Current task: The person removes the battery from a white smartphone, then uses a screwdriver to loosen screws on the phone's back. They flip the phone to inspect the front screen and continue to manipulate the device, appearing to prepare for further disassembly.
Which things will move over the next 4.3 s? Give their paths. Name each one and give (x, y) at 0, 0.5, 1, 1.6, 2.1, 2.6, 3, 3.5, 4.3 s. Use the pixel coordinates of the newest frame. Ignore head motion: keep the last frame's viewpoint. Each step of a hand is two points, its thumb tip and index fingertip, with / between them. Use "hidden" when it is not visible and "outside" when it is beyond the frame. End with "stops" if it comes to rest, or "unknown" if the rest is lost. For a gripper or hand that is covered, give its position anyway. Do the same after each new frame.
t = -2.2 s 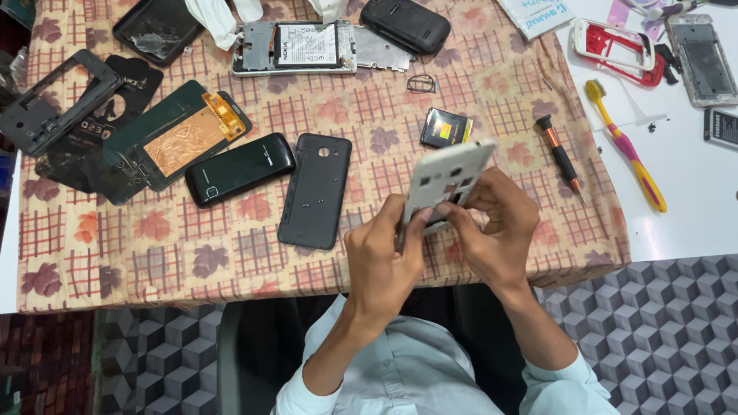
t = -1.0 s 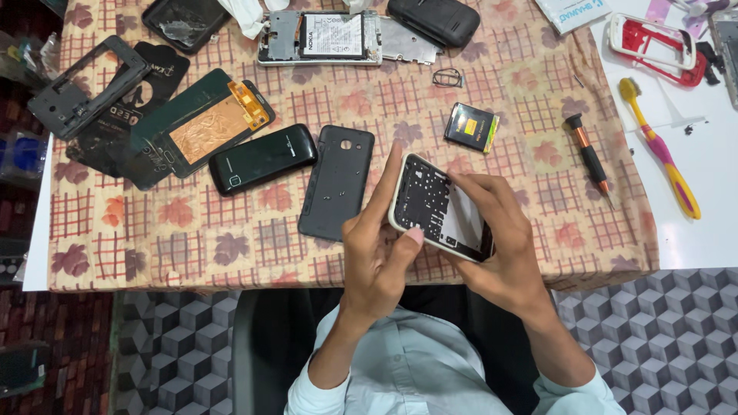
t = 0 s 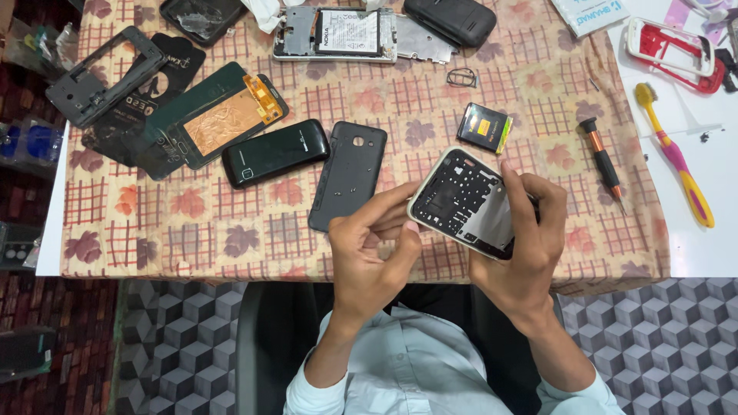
white smartphone body: (470, 207) (467, 208) (462, 214) (467, 204) (465, 208) (454, 213) (467, 193) (471, 195) (488, 189)
left hand: (413, 225)/(417, 182) (415, 221)/(416, 183) (415, 218)/(413, 187) (441, 228)/(426, 177) (452, 242)/(423, 180) (438, 242)/(401, 161) (445, 244)/(432, 183) (441, 247)/(437, 183) (441, 250)/(441, 232)
right hand: (473, 224)/(506, 166) (475, 225)/(505, 171) (474, 231)/(501, 180) (466, 228)/(502, 167) (456, 232)/(499, 166) (480, 239)/(475, 196) (483, 228)/(488, 204) (484, 229)/(489, 205) (499, 219)/(492, 188)

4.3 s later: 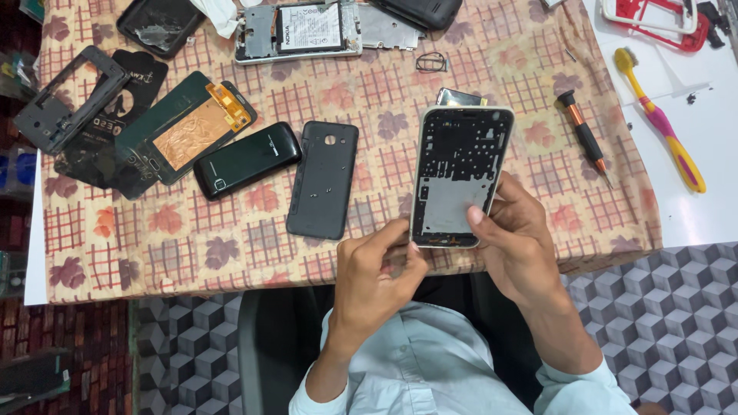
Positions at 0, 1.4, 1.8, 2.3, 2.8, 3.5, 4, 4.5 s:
white smartphone body: (459, 179) (433, 239) (419, 230) (436, 234) (444, 234) (428, 249) (420, 235) (429, 220)
left hand: (417, 245)/(416, 227) (426, 302)/(383, 201) (410, 288)/(364, 197) (421, 291)/(380, 208) (417, 291)/(381, 202) (406, 257)/(395, 223) (407, 247)/(400, 230) (387, 237)/(384, 214)
right hand: (473, 209)/(464, 177) (458, 254)/(448, 259) (443, 256)/(461, 252) (456, 260)/(476, 259) (460, 257)/(487, 270) (467, 253)/(493, 249) (458, 222)/(478, 214) (475, 207)/(483, 192)

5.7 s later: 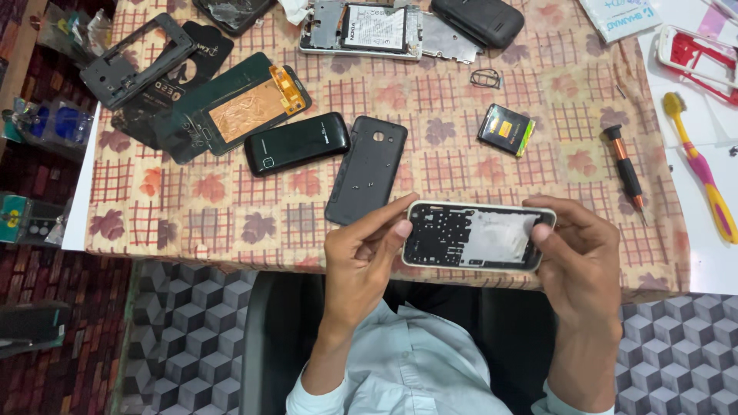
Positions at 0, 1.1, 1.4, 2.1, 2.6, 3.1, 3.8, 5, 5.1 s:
white smartphone body: (476, 236) (474, 246) (476, 246) (469, 235) (472, 232) (462, 225) (452, 224) (464, 227) (466, 227)
left hand: (406, 222)/(410, 195) (416, 216)/(454, 193) (423, 222)/(437, 185) (434, 213)/(423, 197) (457, 215)/(434, 210) (436, 221)/(408, 161) (425, 213)/(400, 156) (435, 218)/(416, 162) (436, 219)/(417, 161)
right hand: (537, 227)/(532, 201) (502, 267)/(507, 248) (499, 268)/(507, 249) (495, 264)/(506, 244) (497, 261)/(506, 238) (501, 260)/(500, 218) (512, 279)/(494, 223) (481, 299)/(499, 235) (481, 297)/(501, 236)

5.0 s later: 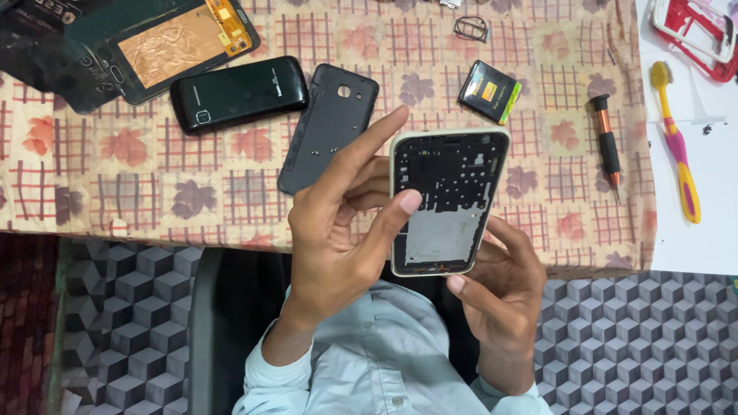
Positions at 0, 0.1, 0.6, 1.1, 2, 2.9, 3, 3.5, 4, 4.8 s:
white smartphone body: (445, 205) (448, 205) (441, 206) (461, 196) (443, 266) (407, 235) (406, 234) (391, 219) (399, 228) (448, 271)
left hand: (415, 196)/(394, 124) (416, 198)/(395, 124) (392, 187)/(401, 131) (403, 211)/(412, 163) (465, 327)/(431, 192) (363, 274)/(414, 164) (349, 265)/(430, 178) (319, 198)/(425, 161) (326, 213)/(450, 200) (422, 273)/(471, 230)
right hand: (456, 281)/(481, 211) (457, 279)/(484, 213) (454, 282)/(480, 212) (462, 277)/(494, 205) (451, 273)/(476, 261) (390, 314)/(413, 271) (389, 315)/(412, 273) (383, 289)/(382, 283) (383, 292)/(380, 294) (452, 277)/(460, 232)

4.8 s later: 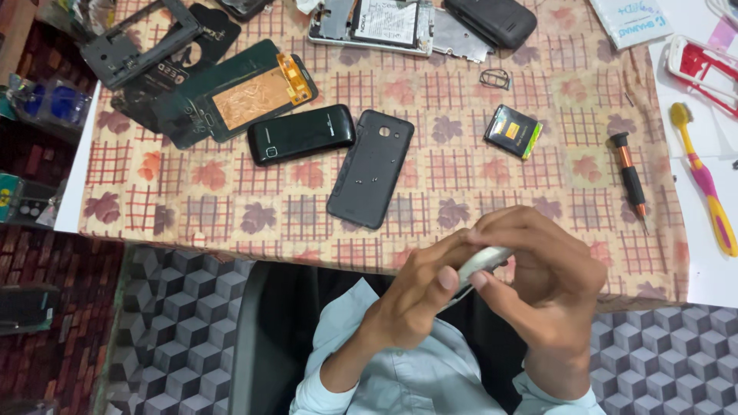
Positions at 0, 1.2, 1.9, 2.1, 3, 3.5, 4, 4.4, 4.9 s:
white smartphone body: (470, 274) (475, 282) (481, 281) (475, 280) (478, 272) (470, 276) (464, 281) (476, 243) (505, 205)
left hand: (447, 271)/(493, 245) (515, 326)/(457, 224) (482, 293)/(471, 240) (472, 275)/(467, 250) (465, 256)/(462, 238) (453, 238)/(448, 228) (448, 234)/(444, 220) (456, 244)/(436, 194) (443, 260)/(449, 206)
right hand: (474, 278)/(479, 239) (515, 293)/(528, 261) (524, 272)/(541, 257) (518, 264)/(535, 247) (509, 253)/(527, 238) (503, 253)/(520, 240) (493, 251)/(506, 238) (515, 203)/(531, 191) (565, 176)/(582, 162)

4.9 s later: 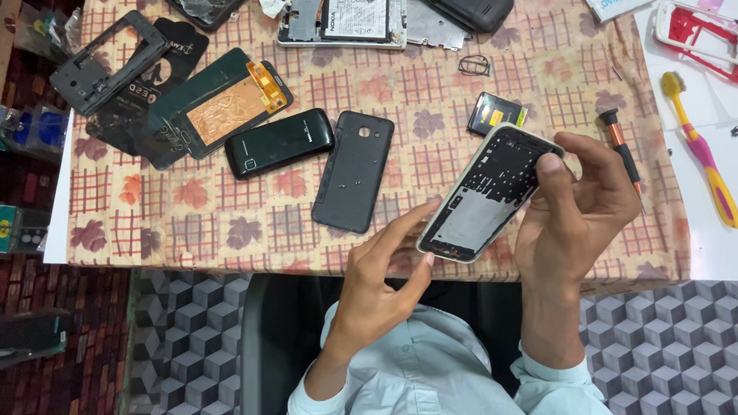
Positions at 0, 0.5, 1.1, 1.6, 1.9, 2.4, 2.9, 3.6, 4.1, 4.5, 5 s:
white smartphone body: (488, 196) (485, 191) (484, 199) (485, 197) (483, 194) (529, 182) (498, 206) (470, 217) (467, 230) (459, 232) (456, 230)
left hand: (430, 257)/(431, 201) (431, 260)/(428, 201) (439, 282)/(424, 211) (432, 276)/(423, 208) (431, 272)/(419, 205) (432, 254)/(414, 195) (440, 252)/(432, 198) (444, 241)/(436, 218) (440, 249)/(443, 214) (430, 248)/(435, 219) (431, 250)/(428, 213)
right hand: (548, 160)/(564, 145) (499, 182)/(547, 129) (496, 186)/(547, 122) (492, 186)/(541, 122) (489, 204)/(555, 120) (499, 219)/(636, 143) (496, 228)/(559, 153) (473, 240)/(489, 193) (488, 226)/(484, 192) (488, 229)/(477, 199) (494, 227)/(478, 210)

